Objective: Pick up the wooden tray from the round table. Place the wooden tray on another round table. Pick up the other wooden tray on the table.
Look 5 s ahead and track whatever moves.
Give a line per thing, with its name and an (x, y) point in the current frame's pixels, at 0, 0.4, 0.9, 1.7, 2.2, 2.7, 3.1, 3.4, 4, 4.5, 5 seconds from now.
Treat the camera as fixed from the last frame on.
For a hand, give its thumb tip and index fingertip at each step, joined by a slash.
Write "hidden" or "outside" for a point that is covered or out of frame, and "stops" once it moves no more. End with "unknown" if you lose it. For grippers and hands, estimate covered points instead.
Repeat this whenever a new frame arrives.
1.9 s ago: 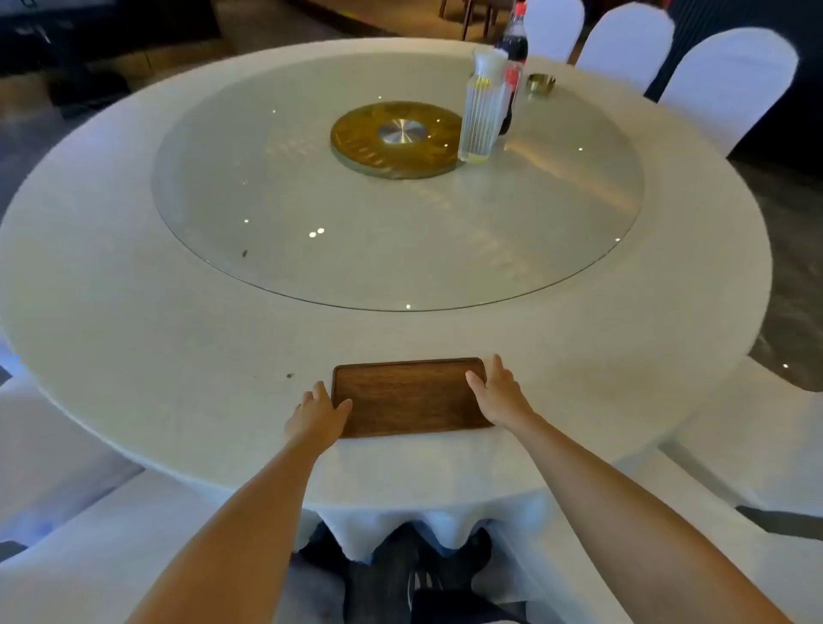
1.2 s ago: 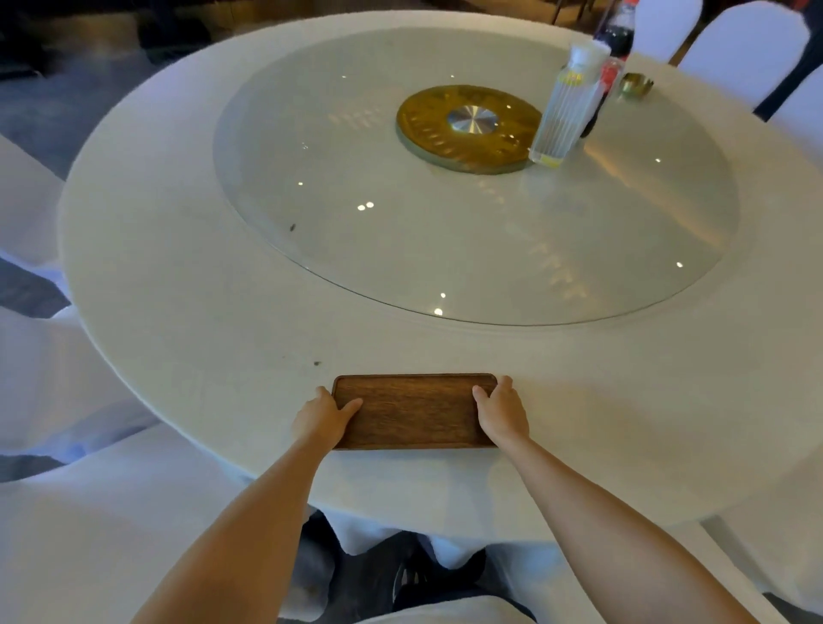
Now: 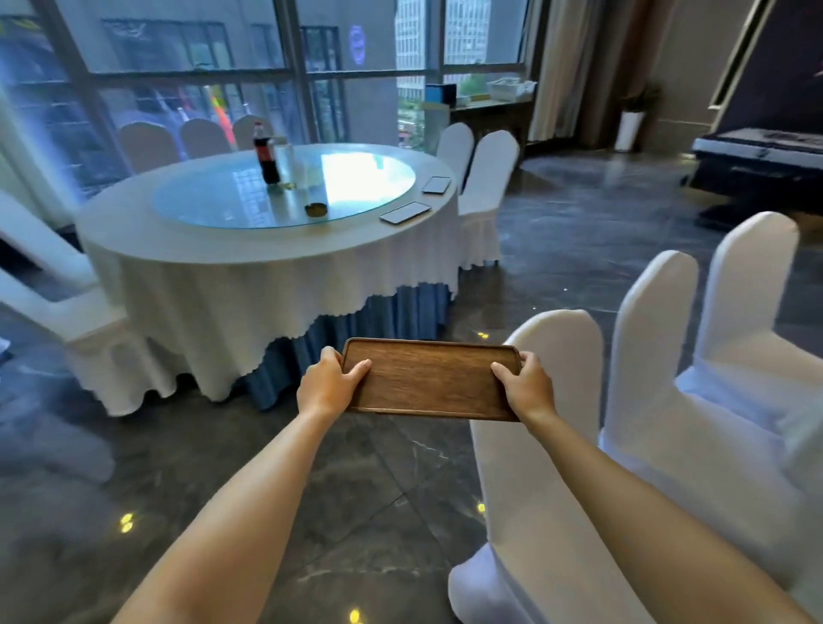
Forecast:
rectangular wooden tray: (431, 380) (373, 303) (401, 254) (410, 200) (409, 195) (408, 209) stops
left hand: (368, 356)/(339, 362) (328, 288)/(307, 296) (369, 239)/(354, 246) (386, 193)/(377, 200) (382, 194)/(380, 203) (383, 214)/(382, 222) (382, 215)/(382, 224) (381, 216)/(381, 225) (382, 186)/(377, 191) (408, 180)/(402, 185) (428, 190)/(425, 198)
right hand: (493, 361)/(513, 357) (418, 287)/(435, 287) (435, 245)/(450, 247) (434, 190)/(443, 191) (427, 182)/(429, 188) (423, 196)/(425, 201) (422, 198)/(424, 203) (422, 198)/(422, 204) (423, 180)/(425, 184) (439, 164)/(440, 167) (445, 172)/(445, 175)

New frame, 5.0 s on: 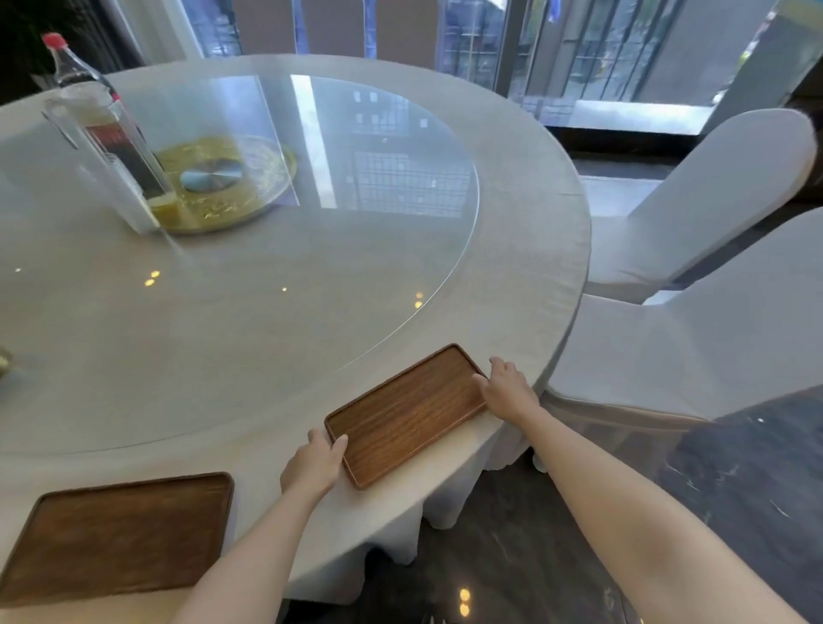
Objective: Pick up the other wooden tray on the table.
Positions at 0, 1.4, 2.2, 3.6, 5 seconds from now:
rectangular wooden tray: (122, 538) (122, 538) hidden hidden outside
rectangular wooden tray: (409, 414) (193, 446) (119, 534) (127, 527) outside
left hand: (339, 432)/(319, 445) (105, 439)/(88, 451) (35, 519)/(19, 528) (66, 528)/(68, 535) outside/(811, 507)
right hand: (477, 371)/(490, 365) (285, 420)/(310, 424) (208, 520)/(229, 521) (194, 517)/(240, 521) outside

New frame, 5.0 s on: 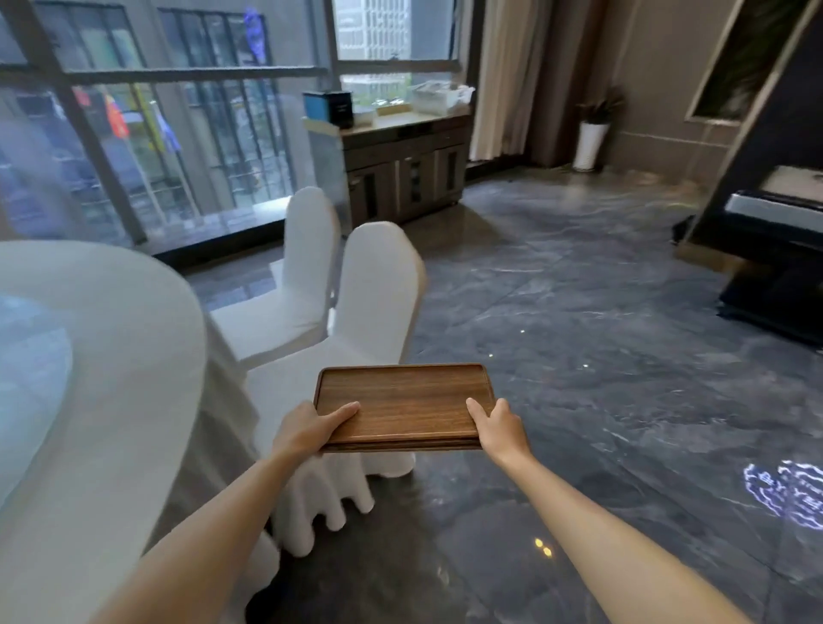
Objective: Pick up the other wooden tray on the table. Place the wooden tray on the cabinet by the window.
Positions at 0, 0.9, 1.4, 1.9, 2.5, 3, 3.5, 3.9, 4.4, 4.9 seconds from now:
rectangular wooden tray: (404, 444) (544, 231) (542, 180) (508, 152) (481, 133) (456, 124) (435, 114) (423, 112) hidden hidden
rectangular wooden tray: (404, 403) (545, 215) (540, 169) (505, 144) (477, 127) (452, 119) (431, 110) (418, 109) (402, 112) (387, 115)
rectangular wooden tray: (404, 449) (543, 234) (541, 184) (507, 156) (480, 137) (455, 128) (434, 117) (422, 116) hidden hidden
left hand: (360, 402)/(338, 426) (523, 208)/(509, 220) (522, 167)/(510, 179) (492, 143)/(480, 154) (468, 126)/(458, 135) (445, 118)/(437, 127) (425, 108)/(418, 116) (414, 108)/(409, 115) (398, 111)/(393, 118) (381, 113)/(376, 120)
right hand: (472, 396)/(487, 417) (583, 214)/(589, 228) (569, 163)/(573, 175) (527, 138)/(531, 147) (493, 123)/(496, 130) (465, 115)/(468, 121) (443, 107)/(445, 112) (428, 106)/(430, 111) (410, 110)/(413, 113) (395, 113)/(398, 116)

